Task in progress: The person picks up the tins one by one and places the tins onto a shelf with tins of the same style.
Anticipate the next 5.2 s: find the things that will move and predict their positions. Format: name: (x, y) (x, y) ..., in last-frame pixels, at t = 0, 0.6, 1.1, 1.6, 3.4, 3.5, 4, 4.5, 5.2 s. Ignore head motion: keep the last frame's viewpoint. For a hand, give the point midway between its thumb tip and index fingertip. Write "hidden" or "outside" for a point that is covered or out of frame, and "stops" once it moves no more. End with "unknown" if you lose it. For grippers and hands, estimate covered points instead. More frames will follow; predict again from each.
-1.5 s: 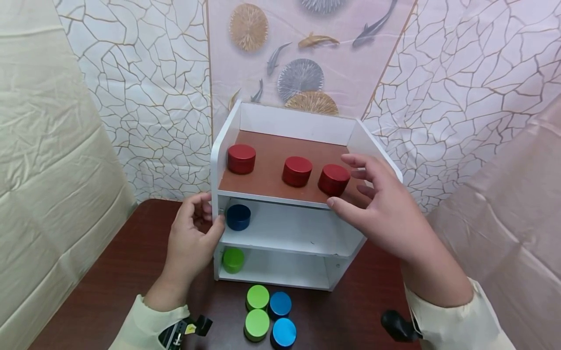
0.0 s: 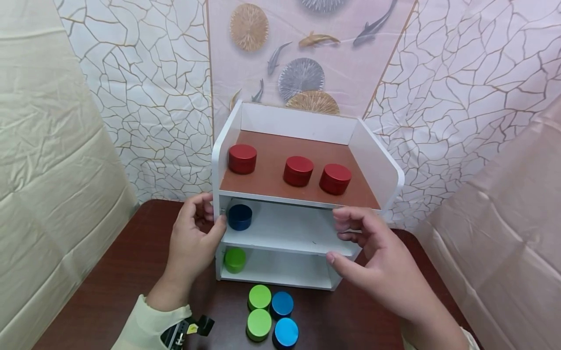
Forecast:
right hand: (333, 232) (323, 253) (319, 272) (311, 287) (295, 324) (295, 325) stops

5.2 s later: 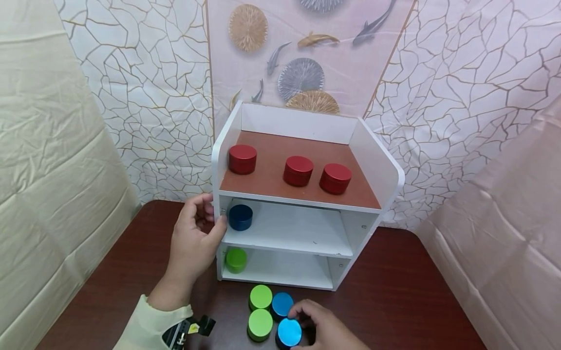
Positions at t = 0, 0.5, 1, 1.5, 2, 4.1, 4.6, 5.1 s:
round blue metal tin: (289, 334) (290, 334) (291, 335) (293, 333) (293, 332) (302, 274) (301, 263) (297, 253)
right hand: (295, 329) (296, 329) (296, 330) (297, 328) (298, 327) (305, 272) (305, 261) (301, 251)

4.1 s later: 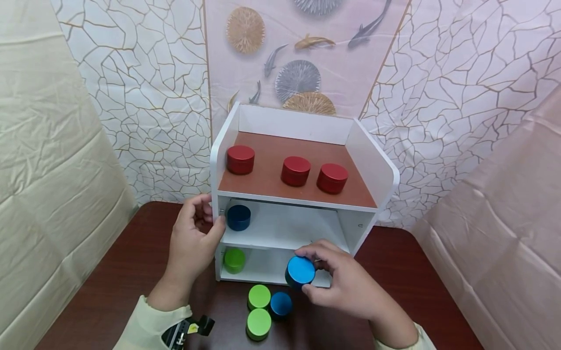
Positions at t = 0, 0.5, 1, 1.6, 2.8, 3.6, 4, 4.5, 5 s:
round blue metal tin: (300, 272) (299, 262) (295, 252) (292, 239) (287, 227) stops
right hand: (303, 271) (303, 260) (299, 250) (295, 236) (290, 222) (291, 224) (289, 224) (296, 223) (302, 234)

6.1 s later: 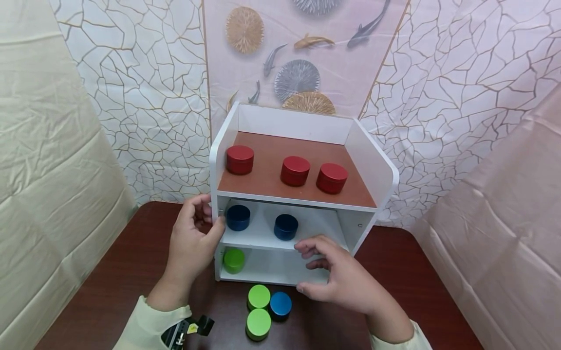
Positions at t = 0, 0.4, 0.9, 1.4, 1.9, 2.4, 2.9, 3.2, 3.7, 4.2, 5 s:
right hand: (302, 264) (300, 274) (295, 282) (293, 288) (290, 291) (288, 293) (285, 297) stops

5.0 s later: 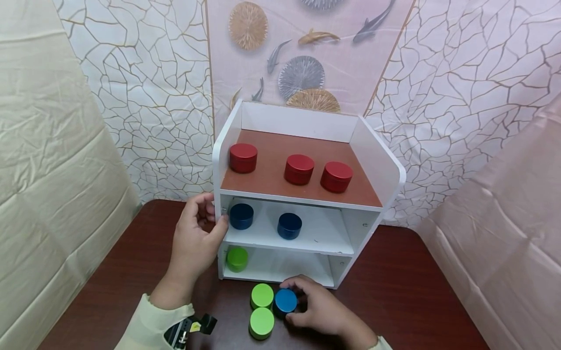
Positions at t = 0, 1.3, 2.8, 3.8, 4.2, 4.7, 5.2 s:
round blue metal tin: (286, 302) (296, 294) (315, 262) (320, 240) (320, 233) (318, 229) (317, 229)
right hand: (288, 300) (297, 291) (318, 259) (322, 235) (323, 229) (322, 225) (321, 224)

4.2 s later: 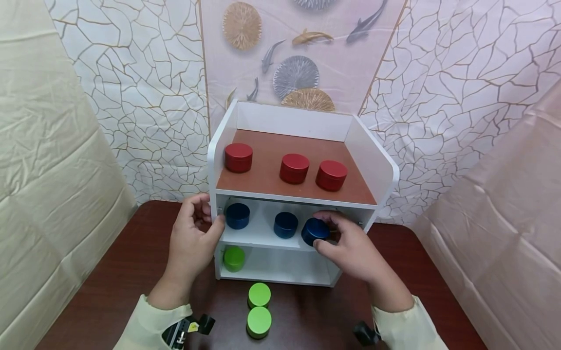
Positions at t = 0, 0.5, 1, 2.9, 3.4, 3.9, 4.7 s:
right hand: (319, 228) (318, 224) (317, 223) (315, 223) (316, 222) (320, 231) (299, 264)

